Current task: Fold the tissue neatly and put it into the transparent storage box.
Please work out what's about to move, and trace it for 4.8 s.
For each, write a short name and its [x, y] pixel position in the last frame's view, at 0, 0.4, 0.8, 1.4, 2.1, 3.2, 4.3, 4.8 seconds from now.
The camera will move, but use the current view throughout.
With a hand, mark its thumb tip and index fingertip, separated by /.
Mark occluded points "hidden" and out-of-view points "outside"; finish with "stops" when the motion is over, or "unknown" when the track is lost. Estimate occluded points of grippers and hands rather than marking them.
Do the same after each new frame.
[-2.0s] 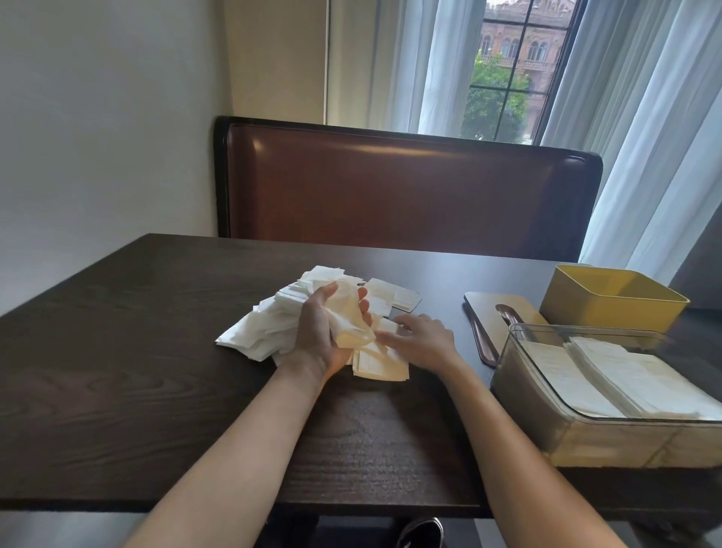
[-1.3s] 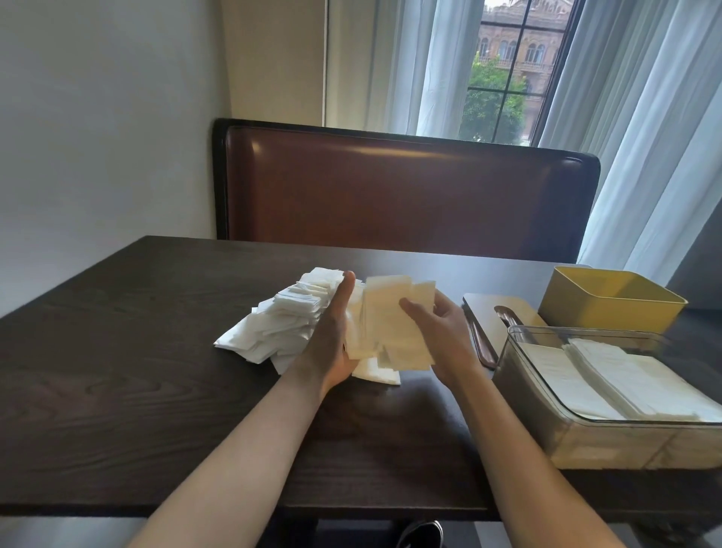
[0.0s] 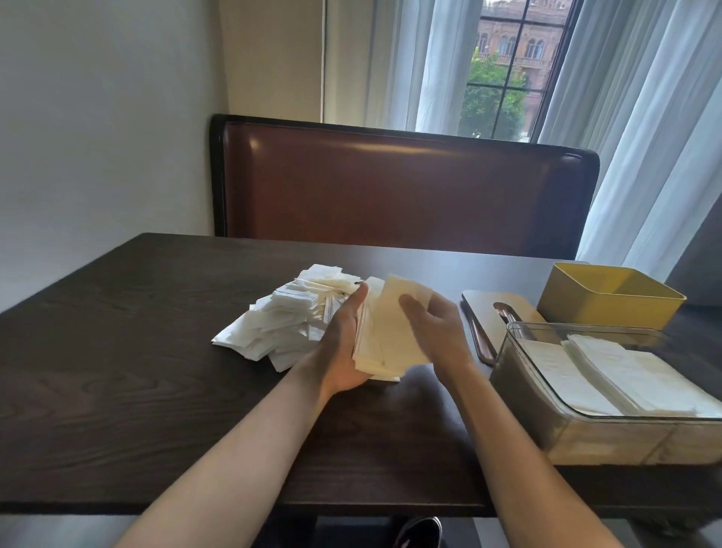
stack of folded white tissues: [384, 330] [380, 332] [387, 330] [366, 311] [368, 317] [379, 347] [347, 295] [360, 312]
folded white tissue: hidden hidden hidden [379, 362] [379, 362] hidden [379, 359] [423, 304]
left hand: [370, 285]/[406, 301] [378, 292]/[410, 300] [363, 283]/[413, 304] [340, 267]/[377, 282] [345, 274]/[379, 286] [377, 286]/[415, 313] [332, 277]/[362, 282] [354, 283]/[355, 291]
right hand: [405, 293]/[398, 298] [414, 290]/[413, 292] [396, 297]/[393, 320] [394, 292]/[395, 292] [431, 285]/[425, 278] [377, 319]/[384, 310] [371, 342]/[380, 324] [431, 289]/[435, 277]

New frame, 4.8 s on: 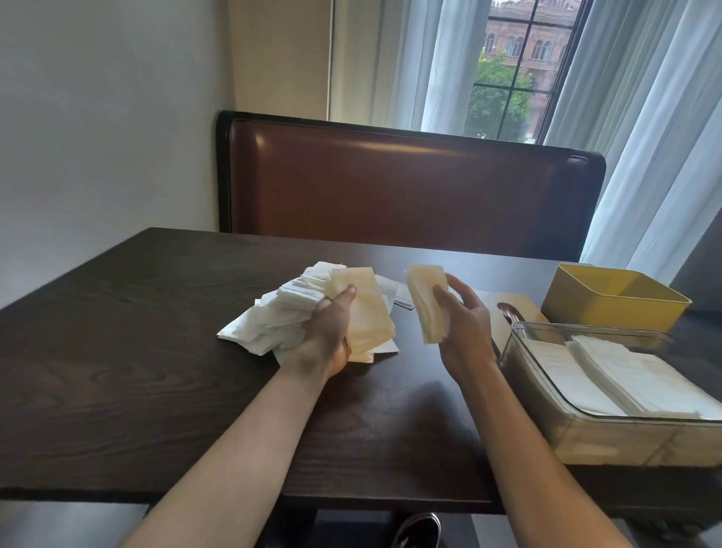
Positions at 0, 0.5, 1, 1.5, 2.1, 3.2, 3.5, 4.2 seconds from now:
stack of folded white tissues: [364, 310] [389, 319] [397, 292] [409, 321] [423, 330] [428, 328] [424, 341] [424, 324]
left hand: [360, 280]/[360, 289] [384, 297]/[403, 299] [382, 293]/[389, 284] [396, 322]/[390, 304] [405, 291]/[403, 293] [399, 283]/[404, 282] [398, 292]/[415, 296] [413, 318]/[416, 297]
right hand: [436, 288]/[440, 276] [400, 315]/[399, 282] [411, 301]/[414, 292] [422, 298]/[424, 299] [442, 295]/[449, 294] [455, 297]/[445, 303] [451, 296]/[433, 305] [460, 291]/[444, 301]

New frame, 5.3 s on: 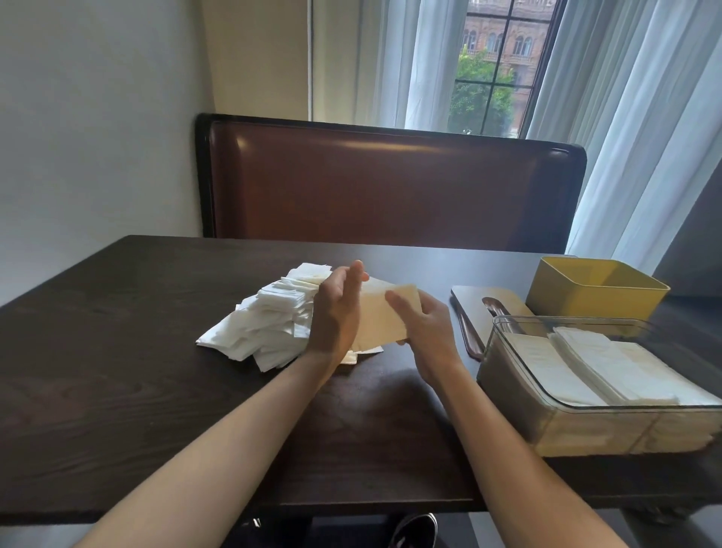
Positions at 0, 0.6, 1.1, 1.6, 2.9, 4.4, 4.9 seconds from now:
stack of folded white tissues: [381, 316] [332, 259] [328, 236] [319, 253] [311, 263] [316, 268] [350, 291]
folded white tissue: hidden [361, 292] [356, 287] [366, 291] [370, 257] hidden hidden
fanned bunch of white tissues: hidden hidden hidden hidden [361, 320] [372, 274] [390, 266]
left hand: [358, 262]/[367, 280] [332, 267]/[340, 263] [326, 229]/[339, 229] [316, 245]/[332, 240] [317, 248]/[329, 251] [322, 265]/[334, 263] [340, 268]/[362, 277]
right hand: [387, 293]/[388, 298] [421, 264]/[395, 279] [358, 290]/[366, 283] [369, 281]/[374, 285] [393, 241]/[385, 241] [378, 251]/[373, 253] [391, 241]/[382, 241]

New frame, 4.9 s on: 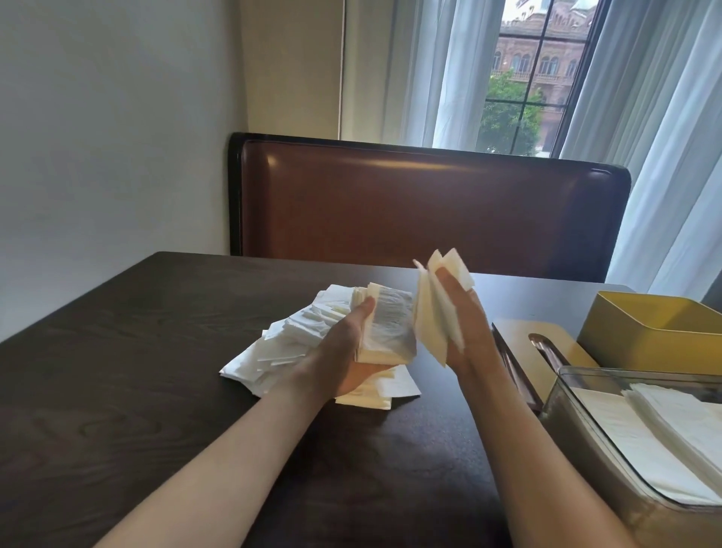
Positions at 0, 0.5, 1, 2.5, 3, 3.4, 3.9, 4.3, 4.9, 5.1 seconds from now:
stack of folded white tissues: [386, 324] [385, 332] [373, 315] [353, 290] [353, 297] [362, 302] [364, 304] stops
fanned bunch of white tissues: [440, 305] [405, 313] [404, 298] hidden hidden hidden hidden hidden hidden hidden
folded white tissue: hidden hidden hidden [394, 324] [400, 329] [406, 329] [416, 327] [428, 289] hidden hidden
left hand: [377, 299]/[399, 309] [392, 305]/[410, 313] [373, 296]/[395, 302] [356, 288]/[362, 280] [356, 295]/[362, 290] [367, 301]/[376, 298] [369, 303]/[374, 300] [367, 296]/[372, 299] [372, 307]/[380, 307] [368, 306]/[379, 304]
right hand: [435, 273]/[426, 273] [401, 282]/[410, 309] [418, 282]/[415, 283] [406, 317]/[405, 312] [406, 319]/[412, 343] [409, 329]/[417, 326] [422, 301]/[418, 312] [441, 270]/[433, 282] [425, 297]/[427, 286] [410, 331]/[425, 308]

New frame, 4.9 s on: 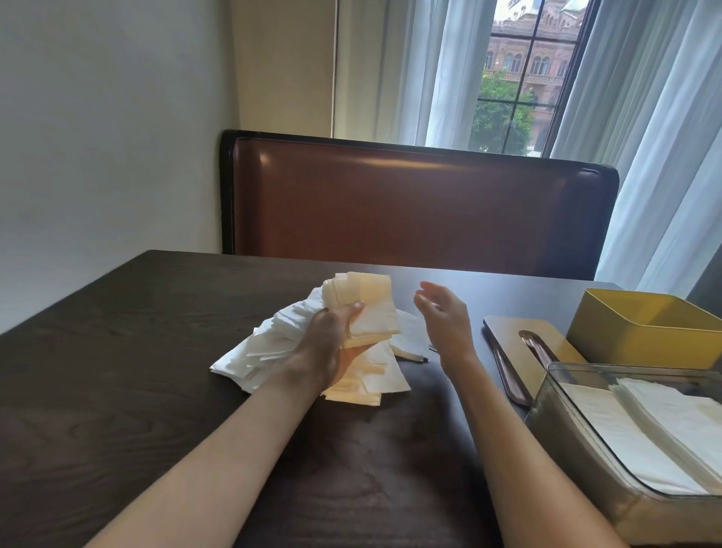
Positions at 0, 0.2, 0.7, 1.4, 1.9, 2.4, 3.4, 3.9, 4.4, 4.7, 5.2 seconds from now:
folded white tissue: [411, 338] [411, 338] [407, 340] [427, 286] [393, 319] hidden hidden hidden hidden hidden hidden
folded white tissue: hidden hidden hidden [416, 338] [416, 338] [416, 338] [409, 315] [396, 286] [386, 296] [397, 306] [397, 288]
right hand: [417, 295]/[419, 284] [402, 328]/[418, 306] [402, 336]/[406, 341] [419, 280]/[417, 263] [387, 292]/[390, 277] [420, 285]/[411, 281] [422, 302]/[421, 301] [409, 286]/[400, 286] [400, 292]/[393, 290] [410, 299]/[407, 303] [403, 287]/[394, 283]

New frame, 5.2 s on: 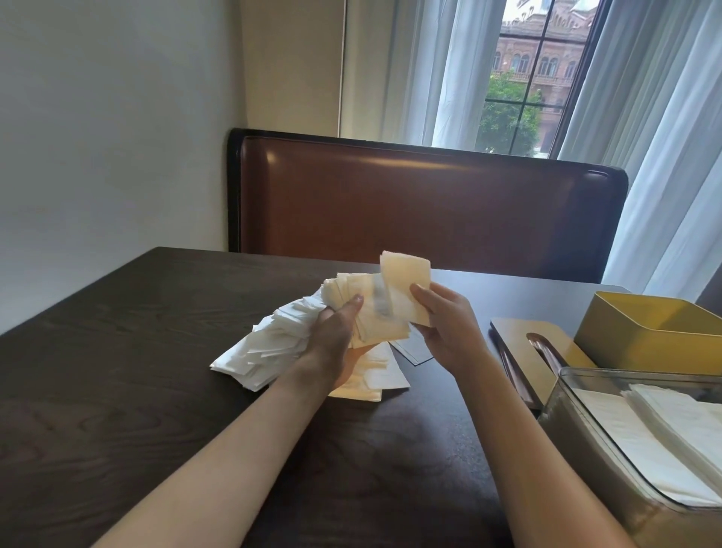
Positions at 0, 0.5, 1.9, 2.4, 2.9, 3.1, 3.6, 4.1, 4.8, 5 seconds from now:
stack of folded white tissues: [367, 308] [367, 305] [358, 300] [320, 274] [327, 282] [327, 284] [343, 289] [349, 295] [354, 299] [337, 280]
folded white tissue: [414, 349] [414, 349] [373, 301] hidden hidden hidden hidden hidden hidden hidden
loose bunch of white tissues: hidden [384, 368] [384, 368] [380, 363] [378, 364] [388, 349] [415, 292] [393, 313] [401, 301] [406, 294]
left hand: [363, 296]/[368, 298] [363, 300]/[369, 298] [370, 301]/[371, 296] [324, 277]/[313, 271] [328, 284]/[318, 280] [331, 285]/[322, 284] [347, 292]/[347, 287] [355, 294]/[354, 290] [358, 290]/[357, 290] [339, 272]/[329, 272]
right hand: [411, 287]/[402, 284] [423, 303]/[417, 304] [396, 287]/[380, 297] [367, 331]/[368, 342] [362, 336]/[374, 354] [383, 315]/[384, 322] [433, 281]/[427, 280] [407, 293]/[406, 297] [422, 281]/[417, 283] [426, 277]/[422, 278]

